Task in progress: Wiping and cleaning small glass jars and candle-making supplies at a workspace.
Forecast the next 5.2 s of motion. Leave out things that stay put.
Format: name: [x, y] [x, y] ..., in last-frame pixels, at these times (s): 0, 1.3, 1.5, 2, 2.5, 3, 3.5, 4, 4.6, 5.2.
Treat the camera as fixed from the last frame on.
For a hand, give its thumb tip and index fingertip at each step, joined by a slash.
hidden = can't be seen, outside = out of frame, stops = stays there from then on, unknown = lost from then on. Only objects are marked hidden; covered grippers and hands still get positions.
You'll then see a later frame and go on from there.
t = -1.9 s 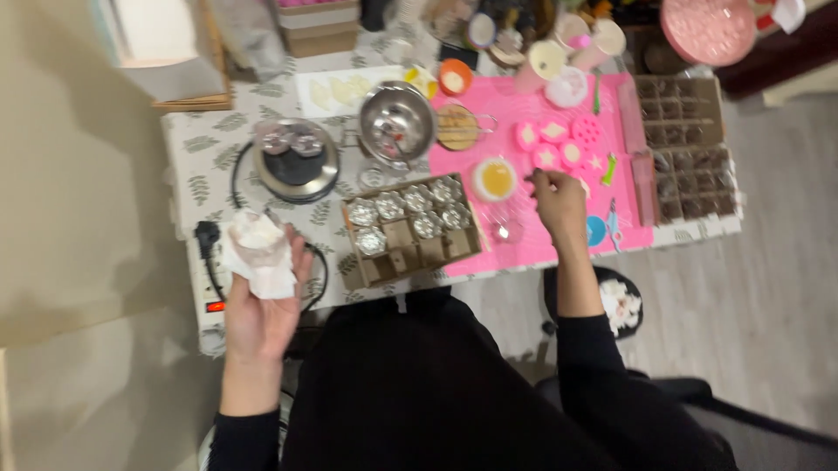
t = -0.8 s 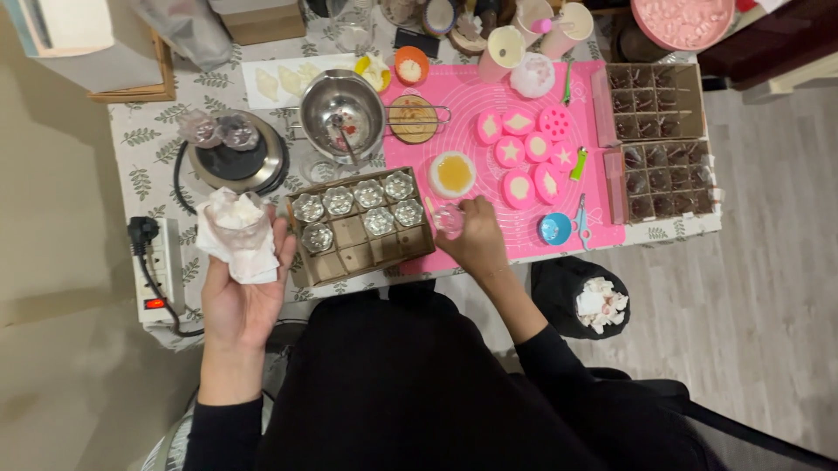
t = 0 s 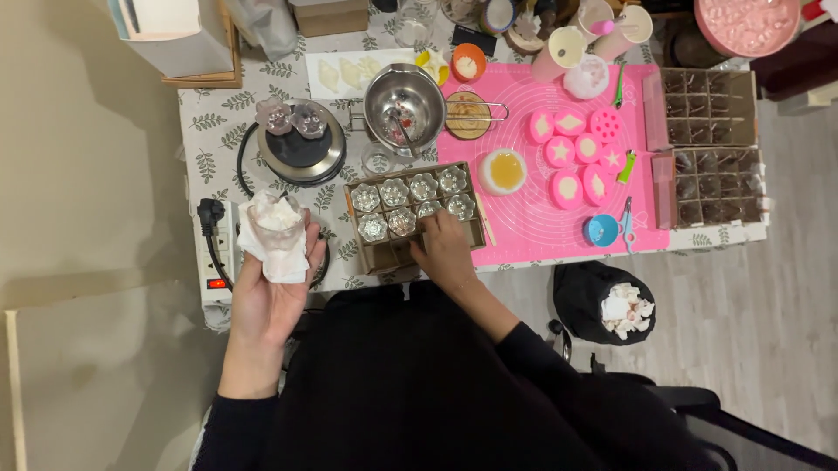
small clear flower-shaped glass jar: [278, 225] [339, 221] [349, 225] [360, 215] [364, 229] [382, 233] [398, 231] [401, 230] [418, 219] [412, 228]
crumpled white tissue: [278, 249] [324, 227] [338, 229] [349, 210] [352, 229] [375, 228] [392, 226] [397, 222] [406, 208] [399, 216]
small pink-stained tissue wad: [276, 216] [334, 218] [339, 229] [370, 215] [360, 232] [381, 237] [399, 236] [407, 234] [423, 221] [414, 229]
left hand: [254, 238]/[281, 209] [310, 210]/[346, 207] [320, 209]/[358, 214] [334, 216]/[349, 200] [339, 211]/[367, 221] [358, 223]/[383, 222] [377, 215]/[403, 231] [384, 225]/[398, 219] [395, 211]/[406, 204] [381, 214]/[406, 234]
right hand: [412, 245]/[421, 222] [372, 247]/[331, 237] [365, 237]/[340, 221] [372, 222]/[369, 222] [363, 251]/[364, 234] [382, 252]/[382, 242] [414, 244]/[405, 224] [408, 248]/[407, 242] [416, 242]/[412, 260] [432, 234]/[413, 240]

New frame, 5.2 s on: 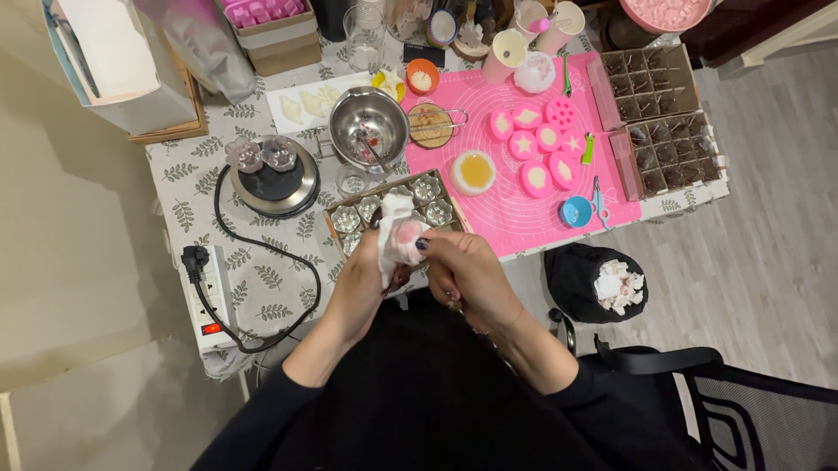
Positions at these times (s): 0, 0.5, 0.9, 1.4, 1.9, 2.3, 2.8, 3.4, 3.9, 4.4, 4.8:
small clear flower-shaped glass jar: [407, 241] [399, 233] [391, 242] [379, 254] [359, 250] [422, 239] [572, 204] [672, 226] [706, 224] [526, 267] [415, 263]
crumpled white tissue: [393, 232] [387, 233] [382, 236] [380, 242] [357, 238] [411, 230] [558, 208] [658, 229] [688, 226] [489, 266] [355, 282]
small pink-stained tissue wad: [410, 241] [408, 233] [397, 244] hidden hidden hidden [624, 246] hidden hidden hidden hidden
left hand: [376, 232]/[403, 247] [365, 221]/[404, 230] [378, 247]/[384, 231] [365, 245]/[383, 260] [335, 241]/[357, 249] [414, 237]/[411, 223] [546, 193]/[571, 215] [652, 216]/[669, 238] [676, 209]/[703, 234] [473, 258]/[497, 262] [343, 285]/[360, 285]
right hand: [428, 242]/[411, 252] [426, 241]/[427, 227] [401, 256]/[403, 261] [385, 268]/[387, 272] [364, 254]/[358, 255] [425, 249]/[424, 266] [628, 261]/[619, 258] [586, 271]/[582, 269] [722, 250]/[734, 226] [534, 284]/[540, 244] [406, 278]/[411, 249]

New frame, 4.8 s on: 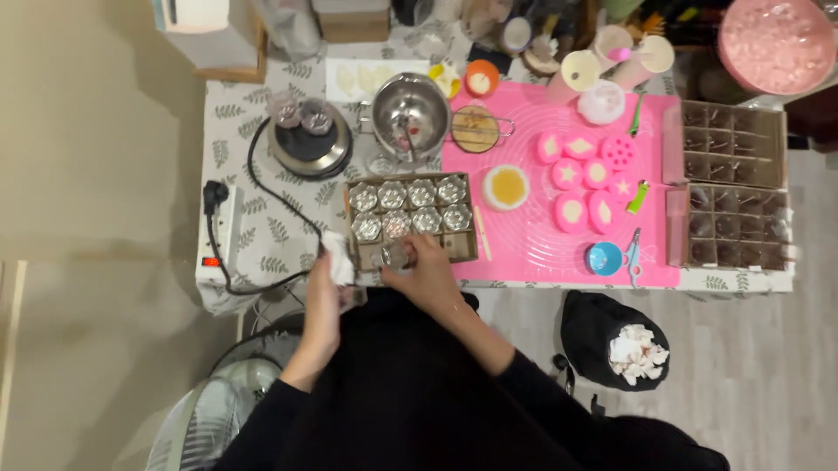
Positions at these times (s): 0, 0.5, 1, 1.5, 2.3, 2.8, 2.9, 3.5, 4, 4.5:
small clear flower-shaped glass jar: [395, 255] [377, 249] stops
crumpled white tissue: [338, 258] [286, 246] [310, 230] [324, 224] [318, 256] [319, 250] [338, 250] [369, 235] [399, 255] [386, 257]
left hand: [324, 257]/[344, 262] [269, 240]/[294, 240] [287, 223]/[317, 221] [298, 219]/[326, 207] [301, 256]/[311, 243] [300, 245]/[318, 244] [323, 246]/[331, 249] [347, 235]/[352, 217] [372, 268]/[368, 239] [372, 259]/[379, 249]
right hand: [384, 267]/[399, 241] [376, 263]/[389, 232] [430, 240]/[434, 226] [430, 196]/[430, 180] [407, 231]/[419, 208] [392, 226]/[408, 207] [385, 236]/[393, 211] [398, 237]/[390, 233] [410, 260]/[406, 246] [399, 245]/[393, 237]

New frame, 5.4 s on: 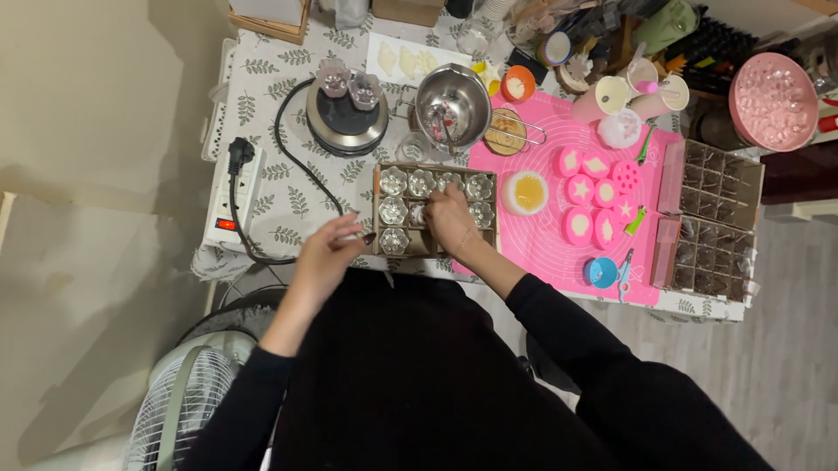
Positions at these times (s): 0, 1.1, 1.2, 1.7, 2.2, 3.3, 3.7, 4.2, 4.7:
small clear flower-shaped glass jar: [420, 215] [420, 215] [420, 215] [420, 215] [420, 215] [421, 223] [425, 224] [430, 224] [435, 232]
crumpled white tissue: [424, 213] hidden hidden [421, 220] hidden [421, 222] [424, 223] [431, 224] [437, 230]
left hand: [362, 245]/[356, 214] [379, 247]/[380, 228] [381, 248]/[378, 227] [377, 246]/[380, 228] [376, 248]/[376, 227] [368, 258]/[364, 227] [372, 258]/[363, 227] [328, 188]/[316, 152] outside
right hand: [431, 219]/[429, 219] [435, 219]/[438, 221] [436, 220]/[438, 223] [422, 222]/[429, 222] [435, 224]/[438, 225] [416, 232]/[435, 219] [417, 234]/[438, 221] [428, 238]/[448, 214] [430, 244]/[448, 215]

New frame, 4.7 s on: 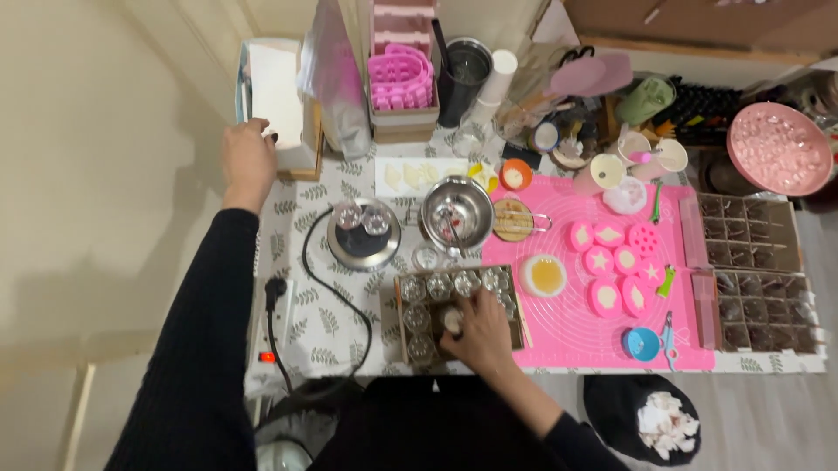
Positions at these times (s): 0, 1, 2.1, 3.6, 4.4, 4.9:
small clear flower-shaped glass jar: [452, 319] [447, 321] [446, 320] [515, 318] stops
crumpled white tissue: [452, 319] [447, 321] [446, 319] [516, 317] stops
folded white paper towel: [276, 92] [270, 92] [295, 121] [448, 313] [447, 325] [457, 297]
left hand: [268, 138]/[263, 123] [261, 103]/[257, 108] [289, 115]/[297, 109] [423, 320]/[407, 301] [417, 348]/[401, 351] [470, 298]/[456, 289]
right hand: [447, 335]/[460, 302] [438, 335]/[459, 300] [436, 336]/[459, 303] [512, 329]/[526, 303] stops

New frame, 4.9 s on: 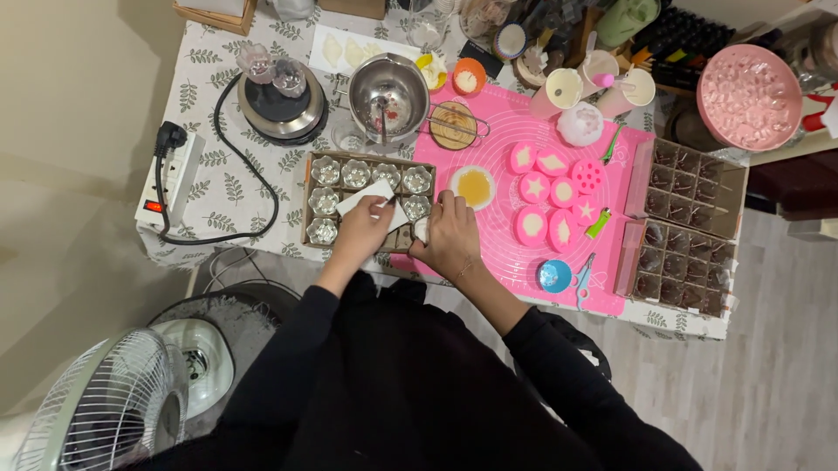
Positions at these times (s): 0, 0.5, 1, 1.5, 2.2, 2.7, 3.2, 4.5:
small clear flower-shaped glass jar: [424, 230] [424, 227] [396, 206] [368, 193] [326, 201] [320, 193] [302, 174] [325, 177]
crumpled white tissue: [422, 230] [423, 227] [392, 205] [368, 193] [315, 200] [307, 188] [315, 176] [338, 176]
folded white paper towel: [372, 203] [373, 206] [366, 180] [342, 180] [321, 179] [321, 166] [300, 148] [316, 149]
left hand: [390, 209]/[379, 199] [352, 217]/[333, 197] [355, 222]/[359, 209] [329, 210]/[355, 202] [291, 191]/[328, 185] [295, 186]/[326, 192] [275, 169]/[293, 149] [292, 175]/[332, 164]
right hand: [418, 244]/[437, 216] [415, 236]/[438, 216] [388, 223]/[410, 196] [358, 216]/[380, 185] [323, 215]/[310, 180] [314, 196]/[308, 187] [318, 176]/[310, 168] [353, 184]/[338, 178]

